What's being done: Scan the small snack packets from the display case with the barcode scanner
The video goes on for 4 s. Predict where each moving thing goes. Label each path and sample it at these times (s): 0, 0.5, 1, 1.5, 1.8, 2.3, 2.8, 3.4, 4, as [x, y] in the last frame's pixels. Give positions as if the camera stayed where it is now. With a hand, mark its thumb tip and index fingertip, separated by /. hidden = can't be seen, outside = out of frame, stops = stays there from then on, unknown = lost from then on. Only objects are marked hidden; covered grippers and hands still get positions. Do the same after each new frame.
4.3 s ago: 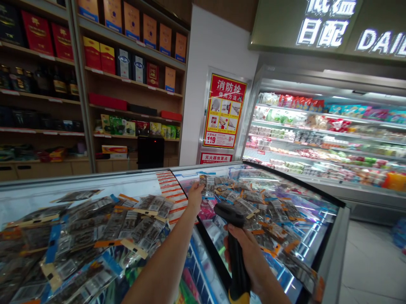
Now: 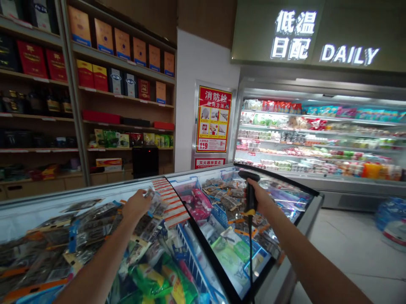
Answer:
black and yellow barcode scanner: [251, 192] [259, 197] [250, 208] [217, 223] [220, 228] [222, 227] [232, 205] [246, 210] [237, 211]
blue-edged clear snack packet: [151, 199] [118, 210] stops
cream-edged clear snack packet: hidden hidden [225, 199] [199, 186] [198, 185] [195, 185] [176, 193] [148, 206] [148, 206]
left hand: [149, 195]/[146, 192] [212, 194]/[210, 194] [226, 197]/[221, 192] [198, 183]/[197, 181] [197, 183]/[197, 181] [195, 183]/[194, 181] unknown
right hand: [248, 180]/[248, 186] [255, 184]/[255, 190] [246, 195]/[244, 200] [214, 209]/[214, 216] [215, 213]/[214, 220] [217, 212]/[217, 220] [227, 193]/[230, 198] [240, 199]/[242, 204] [231, 200]/[233, 204]

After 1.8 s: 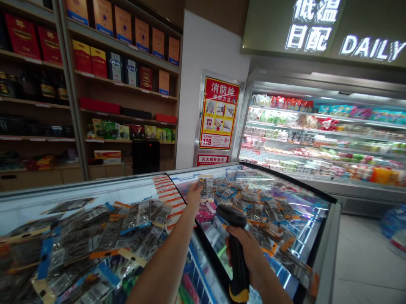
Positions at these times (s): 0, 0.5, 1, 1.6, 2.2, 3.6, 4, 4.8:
black and yellow barcode scanner: [236, 246] [237, 242] [248, 214] [264, 221] [254, 221] [243, 235] [242, 236] [244, 239]
cream-edged clear snack packet: [206, 187] [202, 186] [181, 196] [146, 211] stops
orange-edged clear snack packet: hidden hidden hidden hidden [221, 198] [209, 188] [210, 188] [207, 189]
right hand: [229, 226]/[228, 233] [231, 223]/[231, 233] [242, 199]/[245, 205] [256, 206]/[258, 212] [247, 207]/[248, 213] [235, 217]/[234, 228] [233, 218]/[234, 235] [236, 220]/[233, 229]

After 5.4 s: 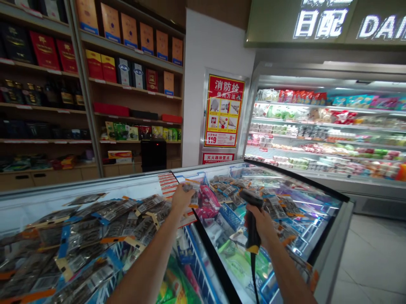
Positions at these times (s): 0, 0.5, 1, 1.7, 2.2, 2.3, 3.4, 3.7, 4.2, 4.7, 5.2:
black and yellow barcode scanner: [251, 218] [258, 215] [293, 218] [258, 217] [232, 212] [230, 219] [234, 221] [244, 215] [258, 216] [258, 218] [266, 219]
orange-edged clear snack packet: [191, 193] [158, 203] [155, 206] [155, 206] [155, 206] [155, 206] [155, 206] [155, 206] hidden hidden hidden
orange-edged clear snack packet: hidden hidden hidden [221, 210] [208, 195] [206, 188] [196, 184] [190, 193] [154, 205] [147, 203] [139, 200]
left hand: [192, 190]/[186, 186] [161, 196]/[158, 187] [300, 266]/[293, 236] [221, 214]/[216, 210] [207, 193]/[205, 192] [203, 189]/[201, 187] [195, 184]/[193, 184] [187, 191]/[187, 191] [143, 201]/[141, 192] [172, 210]/[168, 201] [244, 217]/[236, 212]
right hand: [245, 205]/[247, 214] [252, 200]/[254, 208] [285, 201]/[285, 207] [252, 201]/[252, 206] [227, 197]/[226, 204] [225, 201]/[223, 208] [228, 205]/[228, 215] [237, 201]/[239, 209] [250, 202]/[254, 207] [250, 204]/[252, 209] [259, 204]/[261, 209]

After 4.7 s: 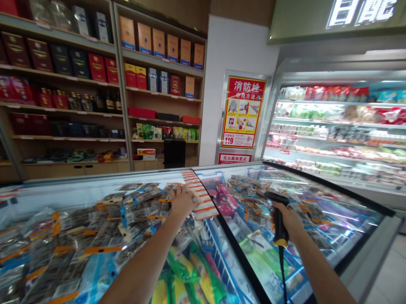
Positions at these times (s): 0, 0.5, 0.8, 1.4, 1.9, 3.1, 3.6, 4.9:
black and yellow barcode scanner: [278, 217] [287, 219] [280, 218] [266, 225] [267, 231] [279, 216] [279, 222] [267, 235]
orange-edged clear snack packet: hidden hidden [261, 212] [236, 186] [233, 186] [194, 197] [185, 194] [185, 194]
left hand: [196, 202]/[192, 194] [264, 215]/[255, 210] [264, 216]/[257, 212] [235, 187]/[236, 186] [233, 187]/[234, 186] [192, 192]/[189, 184] [236, 190]/[231, 186] [242, 191]/[243, 188]
right hand: [271, 203]/[273, 208] [281, 203]/[282, 208] [275, 203]/[276, 209] [259, 209]/[257, 215] [260, 212]/[257, 220] [273, 202]/[274, 208] [273, 206]/[273, 212] [263, 216]/[260, 223]

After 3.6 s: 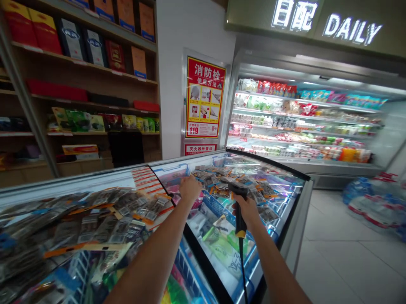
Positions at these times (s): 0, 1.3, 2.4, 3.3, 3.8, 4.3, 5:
black and yellow barcode scanner: [239, 209] [227, 228] [224, 234] [244, 211] [251, 212] [250, 212] [245, 213]
orange-edged clear snack packet: hidden [206, 181] [202, 179] [148, 191] [138, 205] stops
left hand: [198, 183]/[194, 180] [205, 183]/[206, 179] [201, 181]/[201, 176] [147, 193]/[145, 185] [209, 185]/[210, 179] [226, 195]/[223, 196] [217, 186]/[212, 185]
right hand: [233, 194]/[234, 200] [224, 208]/[221, 216] [218, 214]/[217, 221] [240, 196]/[240, 201] [248, 197]/[248, 202] [247, 197]/[247, 203] [241, 199]/[240, 206]

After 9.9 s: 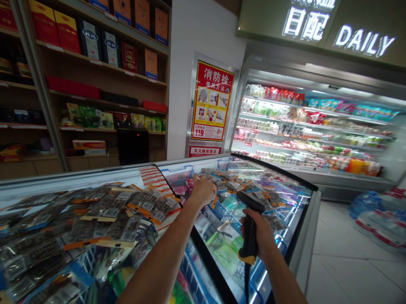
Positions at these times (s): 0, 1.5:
black and yellow barcode scanner: [250, 225] [239, 237]
orange-edged clear snack packet: [213, 193] [201, 184]
left hand: [211, 192]/[217, 195] [201, 182]/[199, 177]
right hand: [245, 208]/[243, 212] [232, 219]/[229, 225]

